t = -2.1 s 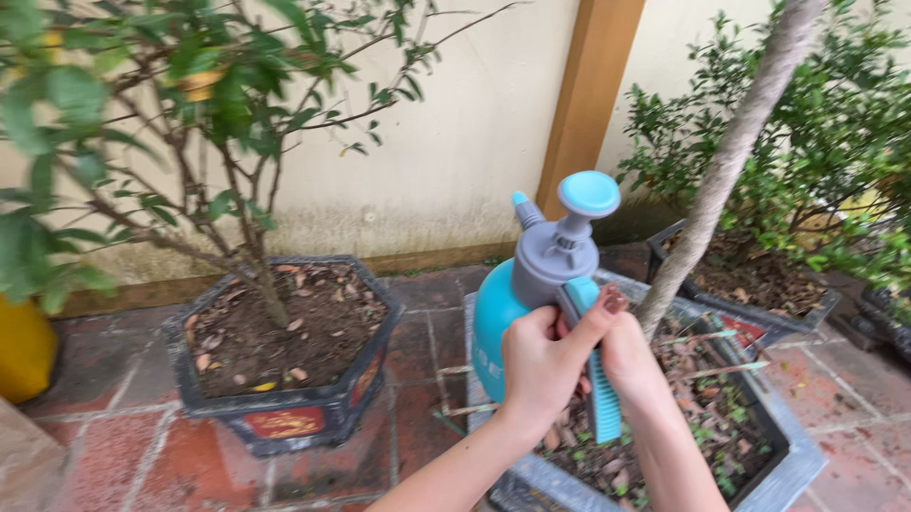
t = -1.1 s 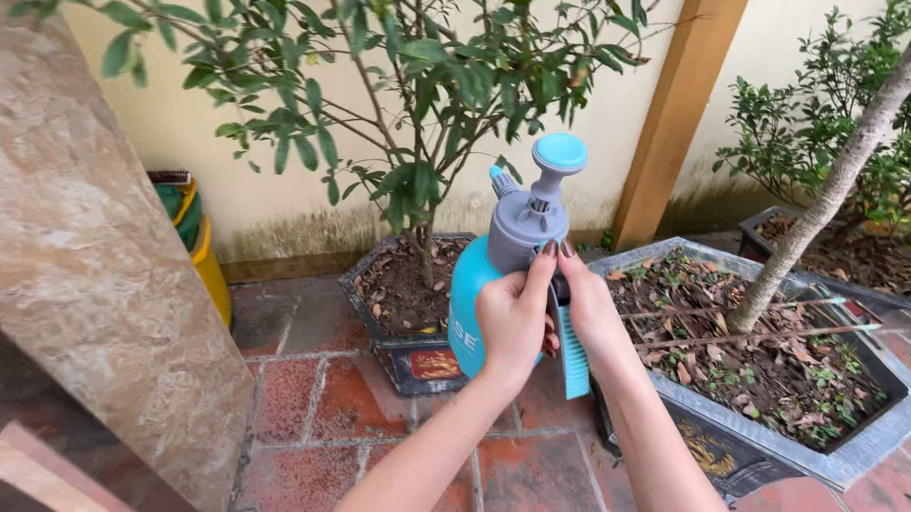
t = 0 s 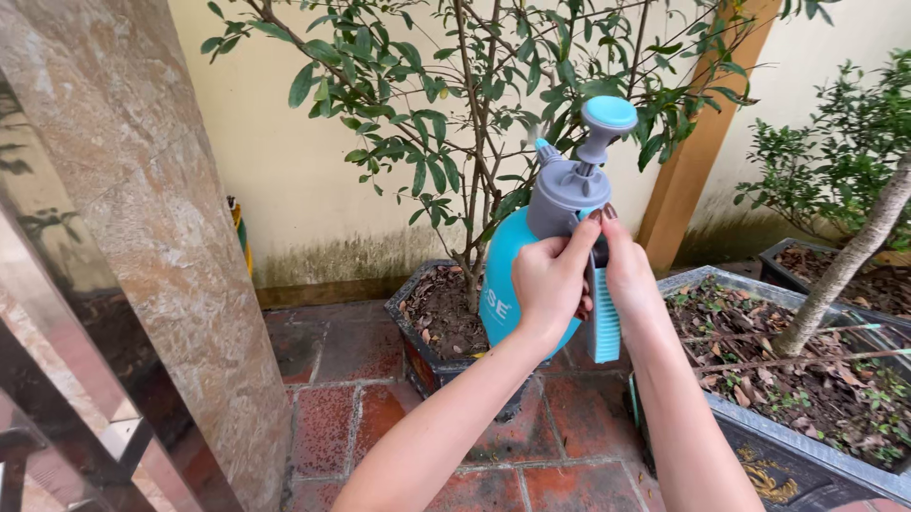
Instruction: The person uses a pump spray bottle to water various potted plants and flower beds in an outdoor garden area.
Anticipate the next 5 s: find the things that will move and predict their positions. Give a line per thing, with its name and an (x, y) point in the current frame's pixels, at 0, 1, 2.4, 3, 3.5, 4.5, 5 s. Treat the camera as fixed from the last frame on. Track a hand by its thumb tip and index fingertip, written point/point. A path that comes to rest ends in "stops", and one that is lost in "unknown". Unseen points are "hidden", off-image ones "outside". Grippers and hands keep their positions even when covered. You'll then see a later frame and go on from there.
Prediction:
turquoise and gray pump spray bottle: (552, 235) (454, 217) (513, 80) (541, 76) (573, 107) (541, 232) (503, 260)
left hand: (592, 220)/(590, 273) (480, 207)/(487, 244) (585, 84)/(533, 149) (620, 98)/(555, 145) (649, 133)/(585, 172) (577, 219)/(564, 268) (535, 247)/(530, 294)
right hand: (612, 216)/(580, 254) (500, 200)/(477, 219) (577, 94)/(546, 128) (608, 94)/(574, 126) (628, 123)/(601, 156) (593, 223)/(566, 264) (542, 254)/(523, 284)

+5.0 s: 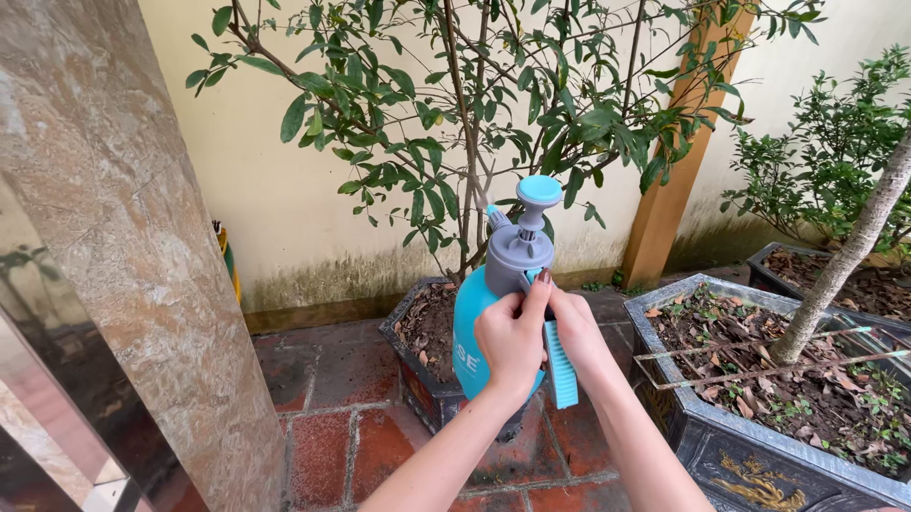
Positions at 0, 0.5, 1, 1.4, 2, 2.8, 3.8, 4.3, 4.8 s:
turquoise and gray pump spray bottle: (510, 293) (522, 264) (539, 269) (580, 375) outside outside outside outside outside
left hand: (543, 280)/(540, 328) (550, 245)/(555, 299) (554, 241)/(558, 313) (584, 333)/(593, 392) (866, 498)/outside outside outside outside outside
right hand: (549, 285)/(530, 316) (570, 257)/(546, 289) (587, 252)/(555, 304) (600, 349)/(589, 395) outside outside outside outside unknown

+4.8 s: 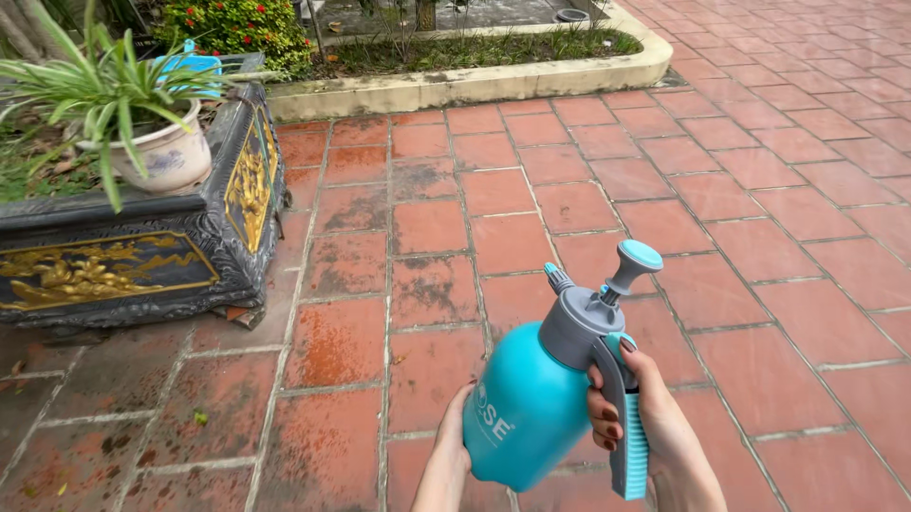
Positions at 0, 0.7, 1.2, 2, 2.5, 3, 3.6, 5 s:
turquoise and gray pump spray bottle: (555, 370) (545, 143) (532, 82) (585, 23) (604, 4) outside outside outside
left hand: (471, 388)/(491, 392) (491, 178)/(502, 180) (491, 117)/(498, 118) (551, 49)/(558, 51) (572, 27)/(579, 30) (576, 14)/(577, 19) outside outside
right hand: (628, 349)/(600, 386) (588, 92)/(571, 121) (558, 40)/(553, 59) outside/(598, 1) outside outside outside outside

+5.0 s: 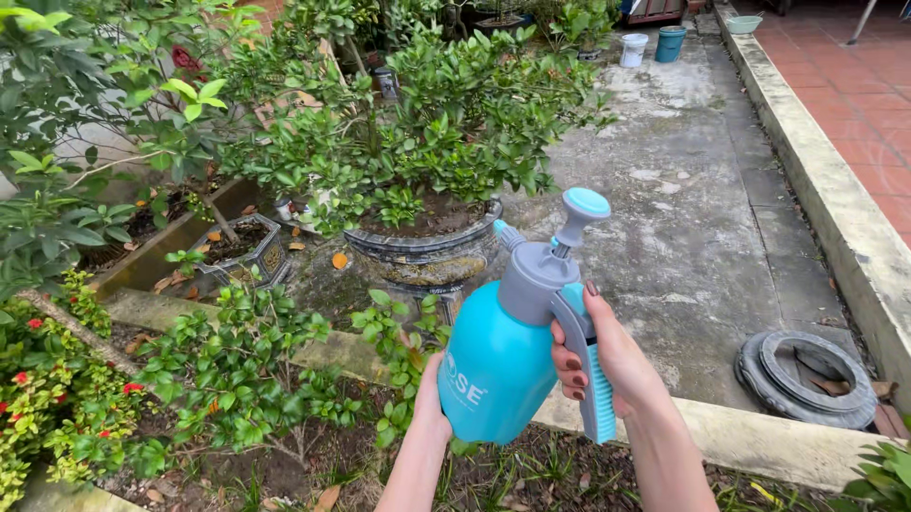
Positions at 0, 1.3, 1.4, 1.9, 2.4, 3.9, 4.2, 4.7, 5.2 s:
turquoise and gray pump spray bottle: (521, 324) (484, 257) (481, 269) (478, 310) (458, 253) (416, 265) (430, 280) (497, 314) (567, 375)
left hand: (443, 349)/(467, 345) (432, 282)/(458, 280) (440, 255)/(467, 253) (498, 301)/(479, 251) (476, 257)/(464, 194) (439, 262)/(414, 209) (452, 276)/(431, 226) (517, 324)/(505, 265) (587, 390)/(585, 327)
right hand: (590, 287)/(563, 340) (515, 204)/(499, 258) (500, 220)/(494, 268) (502, 254)/(493, 305) (489, 239)/(478, 267) (443, 235)/(443, 274) (460, 253)/(456, 289) (526, 303)/(518, 338) (587, 385)/(588, 411)

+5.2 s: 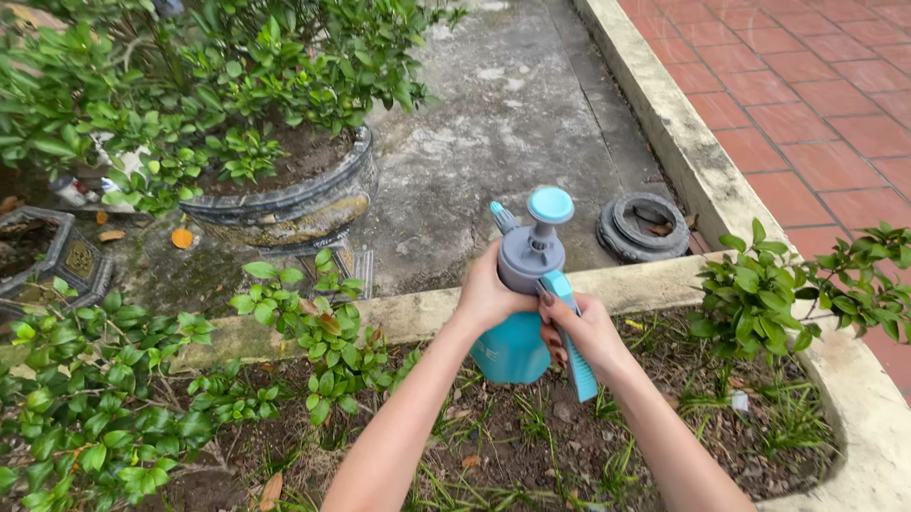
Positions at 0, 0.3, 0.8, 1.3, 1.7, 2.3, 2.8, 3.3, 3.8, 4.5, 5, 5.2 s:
turquoise and gray pump spray bottle: (521, 294) (552, 266) (607, 247) (641, 231) (655, 266) outside outside outside outside outside outside outside
left hand: (544, 303)/(523, 242) (575, 269)/(546, 208) (631, 251)/(586, 195) (659, 239)/(626, 175) (674, 278)/(640, 218) outside outside outside outside outside outside outside
right hand: (546, 298)/(549, 321) (599, 251)/(582, 289) (657, 229)/(640, 268) (708, 210)/(665, 253) (705, 252)/(677, 292) outside outside outside outside outside/(907, 27) outside outside/(738, 8)

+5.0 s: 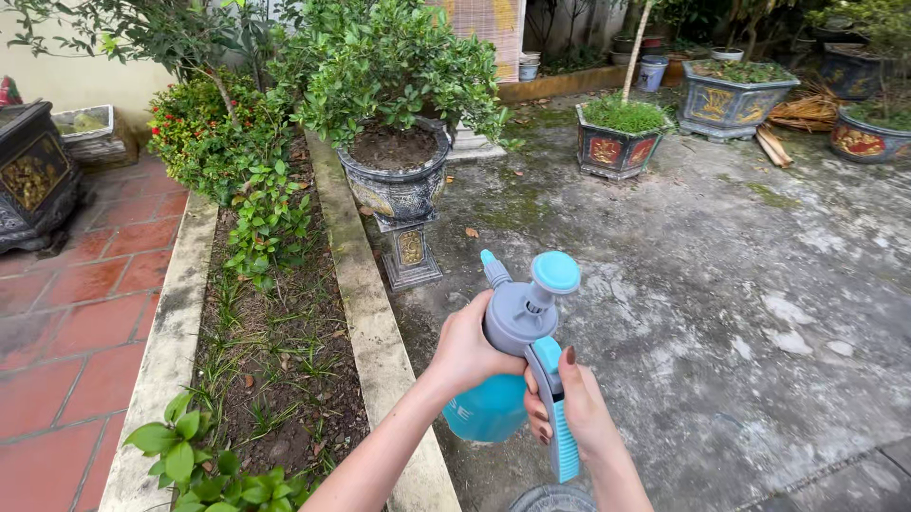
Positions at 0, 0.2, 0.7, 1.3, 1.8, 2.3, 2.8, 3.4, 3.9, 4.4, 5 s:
turquoise and gray pump spray bottle: (507, 358) (478, 282) (436, 189) (443, 183) (429, 148) (401, 95) (385, 5) outside outside (449, 8) (450, 37)
left hand: (528, 368)/(511, 301) (488, 284)/(482, 234) (445, 189)/(444, 156) (449, 185)/(446, 156) (430, 145)/(431, 117) (410, 98)/(408, 65) (398, 11)/outside outside outside (458, 4)/outside (461, 37)/(465, 19)
right hand: (574, 349)/(535, 389) (529, 280)/(499, 314) (468, 186)/(449, 209) (468, 186)/(453, 208) (451, 157)/(439, 181) (425, 93)/(415, 118) outside/(400, 14) outside outside outside outside/(463, 32)

